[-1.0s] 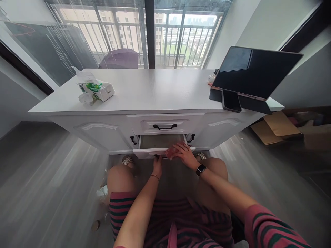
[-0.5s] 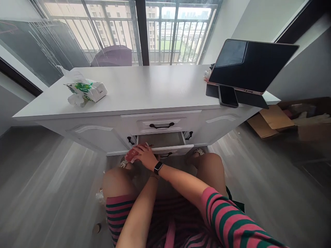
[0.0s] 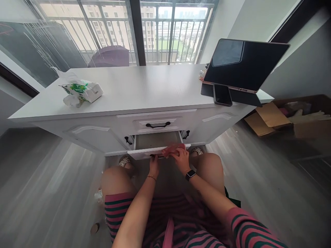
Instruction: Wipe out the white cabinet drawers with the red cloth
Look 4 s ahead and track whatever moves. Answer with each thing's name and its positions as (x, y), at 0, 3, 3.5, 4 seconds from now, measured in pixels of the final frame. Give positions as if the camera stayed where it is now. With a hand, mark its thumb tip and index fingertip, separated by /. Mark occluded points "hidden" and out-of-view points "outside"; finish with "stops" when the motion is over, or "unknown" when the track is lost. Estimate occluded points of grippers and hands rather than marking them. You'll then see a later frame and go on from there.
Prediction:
red cloth: (173, 149) (180, 148) (188, 162) (202, 184)
white drawer with black handle: (158, 124) (158, 124) (157, 123) (159, 140)
white drawer with black handle: (158, 152) (158, 136) (160, 138) hidden
left hand: (159, 153)/(158, 156) (157, 138)/(154, 140) (153, 126)/(150, 129) (155, 147)/(153, 150)
right hand: (174, 155)/(170, 154) (182, 149)/(181, 148) unknown

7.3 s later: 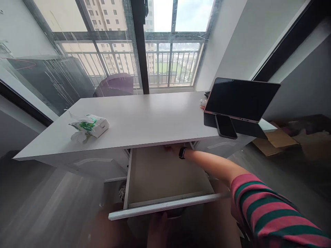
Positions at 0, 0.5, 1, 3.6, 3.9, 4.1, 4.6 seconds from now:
red cloth: hidden (175, 180) (178, 176) hidden hidden (152, 189) (201, 177)
white drawer with black handle: (168, 205) (168, 204) (168, 194) (168, 184) (168, 184) (168, 184) (167, 179)
left hand: (165, 209)/(168, 208) (166, 211)/(164, 204) (166, 200)/(163, 198) (155, 203)/(151, 201) (135, 223)/(131, 224) (149, 209)/(145, 206) (165, 185)/(162, 191)

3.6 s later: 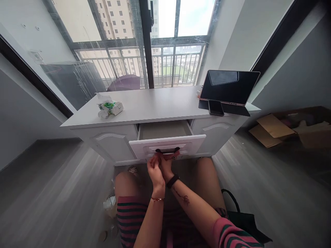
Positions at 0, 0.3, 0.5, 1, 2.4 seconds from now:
red cloth: hidden hidden (156, 146) (192, 141) (171, 168)
white drawer with black handle: (167, 147) (167, 147) (167, 147) (167, 145) (165, 131)
left hand: (158, 159)/(155, 158) (143, 171)/(140, 170) (153, 165)/(150, 162) (166, 149)/(163, 153) (163, 132)/(161, 134)

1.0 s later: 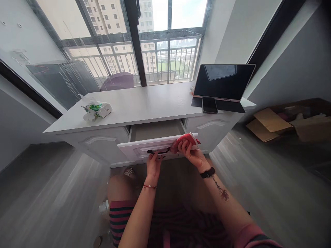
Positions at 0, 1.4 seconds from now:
red cloth: (184, 143) (166, 170)
white drawer with black handle: (159, 148) (157, 132)
left hand: (157, 152)/(154, 156) (155, 133)/(153, 135)
right hand: (189, 143)/(180, 140) (167, 175)/(165, 166)

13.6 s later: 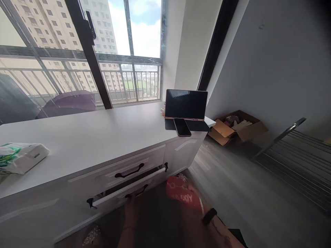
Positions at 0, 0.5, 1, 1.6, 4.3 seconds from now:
red cloth: hidden hidden (172, 202) outside (172, 166)
white drawer with black handle: (129, 169) (129, 169) (129, 169) (129, 169) (140, 226)

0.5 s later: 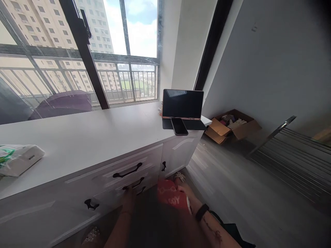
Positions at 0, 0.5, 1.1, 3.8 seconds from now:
red cloth: hidden (171, 199) outside (170, 164)
white drawer with black handle: (127, 169) (127, 169) (127, 169) (139, 223)
left hand: (134, 183)/(133, 184) (165, 226)/(165, 219) outside (138, 242)/(136, 236)

